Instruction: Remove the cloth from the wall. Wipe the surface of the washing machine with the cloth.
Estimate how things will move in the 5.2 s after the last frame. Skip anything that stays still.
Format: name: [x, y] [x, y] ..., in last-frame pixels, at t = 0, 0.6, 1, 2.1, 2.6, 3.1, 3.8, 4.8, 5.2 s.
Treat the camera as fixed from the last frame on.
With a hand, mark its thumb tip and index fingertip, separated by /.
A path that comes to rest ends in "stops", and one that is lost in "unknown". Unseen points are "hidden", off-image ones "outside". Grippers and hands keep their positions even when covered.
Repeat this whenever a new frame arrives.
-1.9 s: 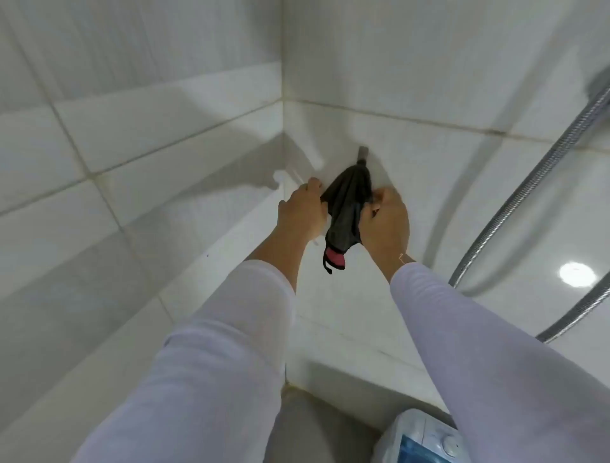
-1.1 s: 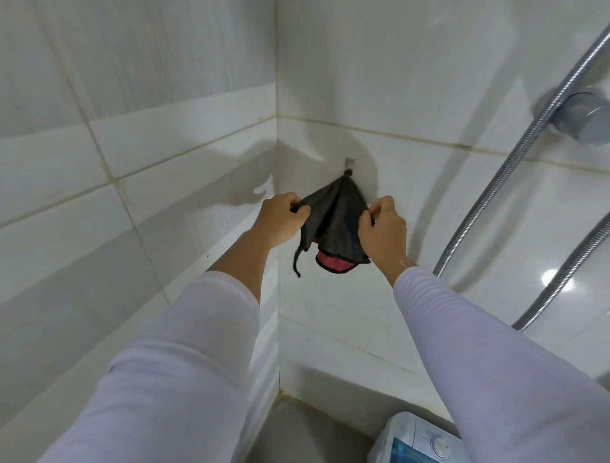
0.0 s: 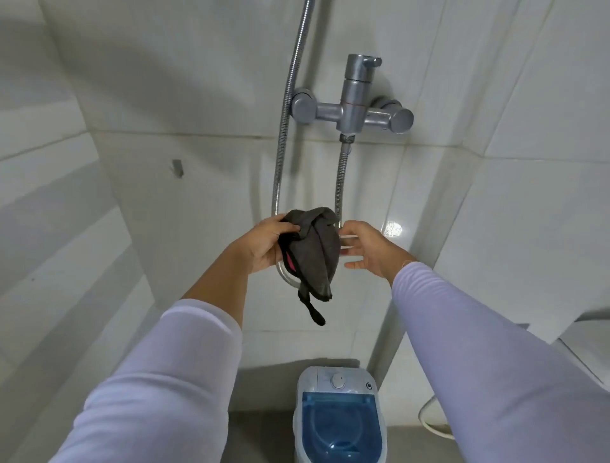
dark gray and red cloth: [313, 250] [410, 328] [399, 363] [382, 417] [383, 381] [363, 368] [364, 390] [373, 382] [377, 394]
left hand: [302, 230]/[313, 222] [397, 318]/[385, 301] [391, 357]/[386, 345] [372, 388]/[384, 410] [348, 405]/[334, 401] [344, 398]/[340, 394] [344, 402]/[337, 403] [341, 398]/[337, 409] [341, 401]/[333, 401]
right hand: [339, 235]/[333, 237] [423, 305]/[423, 294] [408, 371]/[404, 359] [378, 404]/[375, 397] [382, 387]/[386, 378] [370, 375]/[366, 365] [372, 395]/[360, 383] [377, 389]/[371, 377] [383, 402]/[375, 389]

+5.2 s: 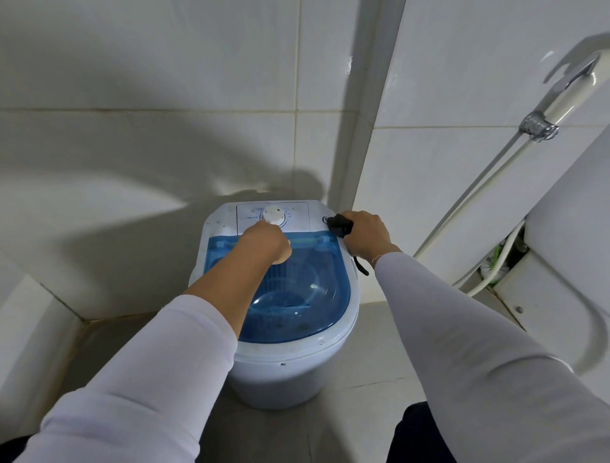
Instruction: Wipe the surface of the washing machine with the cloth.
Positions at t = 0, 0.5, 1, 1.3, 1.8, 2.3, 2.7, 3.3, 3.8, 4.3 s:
dark gray and red cloth: [340, 226] [345, 237] [357, 268] [378, 295] [358, 286] [337, 326] [308, 341] [302, 332] [282, 318] [273, 331]
left hand: [278, 241]/[265, 247] [279, 241]/[265, 236] [282, 243]/[263, 229] [299, 258]/[274, 229] [293, 348]/[273, 263] [294, 347]/[266, 267] [269, 352]/[223, 279] [256, 361]/[172, 307] [274, 355]/[174, 334] [275, 355]/[186, 328]
right hand: [350, 234]/[336, 222] [348, 241]/[335, 235] [365, 273]/[347, 270] [383, 291]/[359, 293] [363, 290]/[352, 287] [341, 334]/[339, 322] [309, 348]/[313, 335] [313, 331]/[285, 325] [303, 308]/[268, 327] [292, 324]/[263, 341]

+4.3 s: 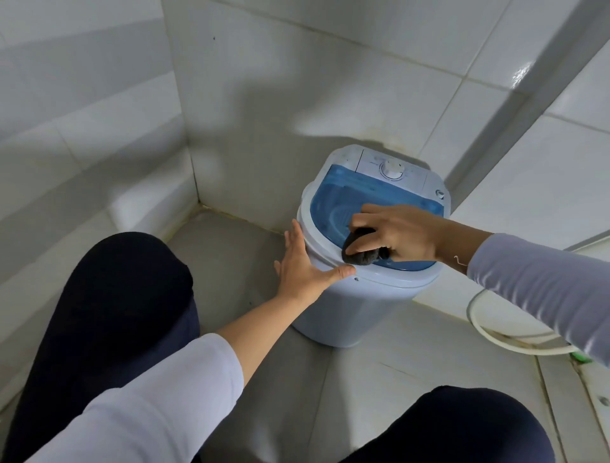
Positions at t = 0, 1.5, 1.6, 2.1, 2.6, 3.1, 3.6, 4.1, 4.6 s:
dark gray and red cloth: [362, 248] [314, 210] [312, 205] [318, 173] [324, 177] [327, 161] [350, 124] [343, 163] [337, 150]
left hand: [356, 267]/[295, 217] [329, 233]/[311, 211] [327, 232]/[309, 211] [330, 231]/[302, 202] [314, 188]/[305, 179] [317, 194]/[310, 184] [316, 193]/[310, 183] [325, 174]/[324, 172] [325, 176]/[322, 171]
right hand: [380, 252]/[352, 251] [329, 214]/[305, 214] [329, 206]/[304, 208] [332, 170]/[315, 169] [335, 175]/[314, 179] [338, 161]/[326, 168] [359, 126]/[346, 117] [350, 168]/[332, 153] [348, 146]/[334, 138]

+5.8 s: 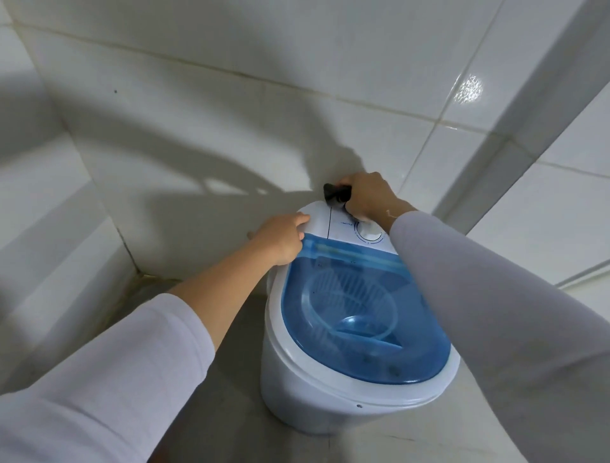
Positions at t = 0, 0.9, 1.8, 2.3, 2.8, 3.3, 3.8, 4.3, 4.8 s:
dark gray and red cloth: [338, 196] [359, 197] [372, 206] [395, 221] [389, 243] [412, 218] [379, 219] [427, 224] [354, 209]
left hand: [296, 231]/[305, 210] [299, 222]/[306, 227] [332, 225]/[317, 202] [332, 226]/[317, 206] [332, 227]/[318, 209] [331, 227]/[318, 212] [331, 226]/[317, 208] [332, 227]/[317, 209] [302, 256]/[274, 228]
right hand: [343, 198]/[336, 192] [383, 188]/[356, 199] [394, 208]/[363, 200] [405, 224]/[388, 215] [398, 248]/[381, 238] [439, 226]/[399, 216] [400, 218]/[368, 214] [451, 223]/[414, 220] [383, 208]/[342, 203]

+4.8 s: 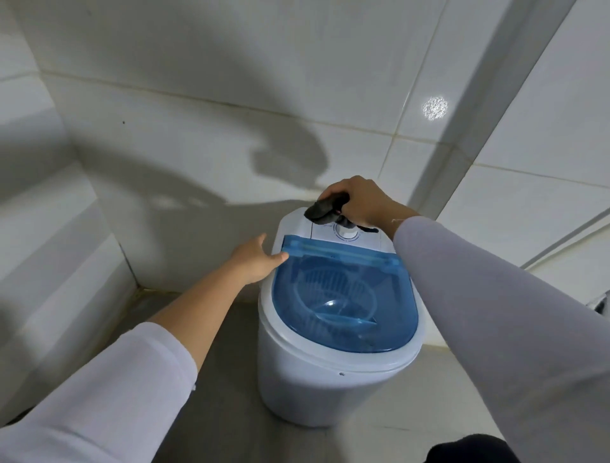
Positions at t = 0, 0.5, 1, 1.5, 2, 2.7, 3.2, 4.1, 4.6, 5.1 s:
dark gray and red cloth: [329, 210] [287, 216] [288, 240] [282, 233] [303, 239] [362, 251] [399, 258] [281, 252] [329, 259] [386, 266]
left hand: [287, 253]/[263, 231] [282, 282]/[254, 252] [281, 284]/[252, 253] [280, 284]/[251, 254] [280, 284]/[249, 254] [279, 283]/[250, 253] [280, 284]/[252, 255] [287, 297]/[261, 270] [286, 299]/[264, 272] [287, 298]/[259, 270]
right hand: [353, 207]/[319, 206] [297, 213]/[295, 203] [289, 227]/[281, 218] [286, 238]/[287, 233] [313, 240]/[313, 235] [374, 253]/[369, 249] [409, 267]/[405, 259] [284, 258]/[287, 244] [340, 260]/[343, 249] [391, 272]/[390, 263]

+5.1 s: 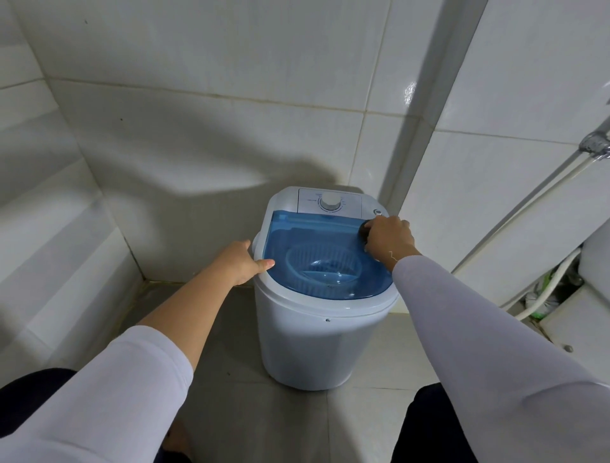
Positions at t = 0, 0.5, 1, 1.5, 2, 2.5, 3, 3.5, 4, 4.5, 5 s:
dark gray and red cloth: [366, 230] [396, 244] [269, 240] [274, 241] [322, 242] [370, 248] [396, 261] [273, 267] [294, 277] [330, 286] [373, 288]
left hand: [276, 259]/[251, 239] [276, 258]/[257, 242] [280, 273]/[257, 252] [280, 273]/[255, 249] [280, 274]/[261, 253] [281, 275]/[261, 252] [280, 265]/[257, 253] [268, 251]/[256, 242] [267, 252]/[256, 239] [288, 274]/[271, 259] [284, 272]/[272, 259]
right hand: [370, 234]/[371, 228] [400, 241]/[394, 236] [267, 229]/[270, 220] [281, 238]/[287, 225] [333, 246]/[335, 234] [380, 253]/[381, 244] [399, 250]/[396, 245] [271, 260]/[280, 250] [300, 280]/[306, 265] [337, 292]/[345, 279] [379, 293]/[389, 276]

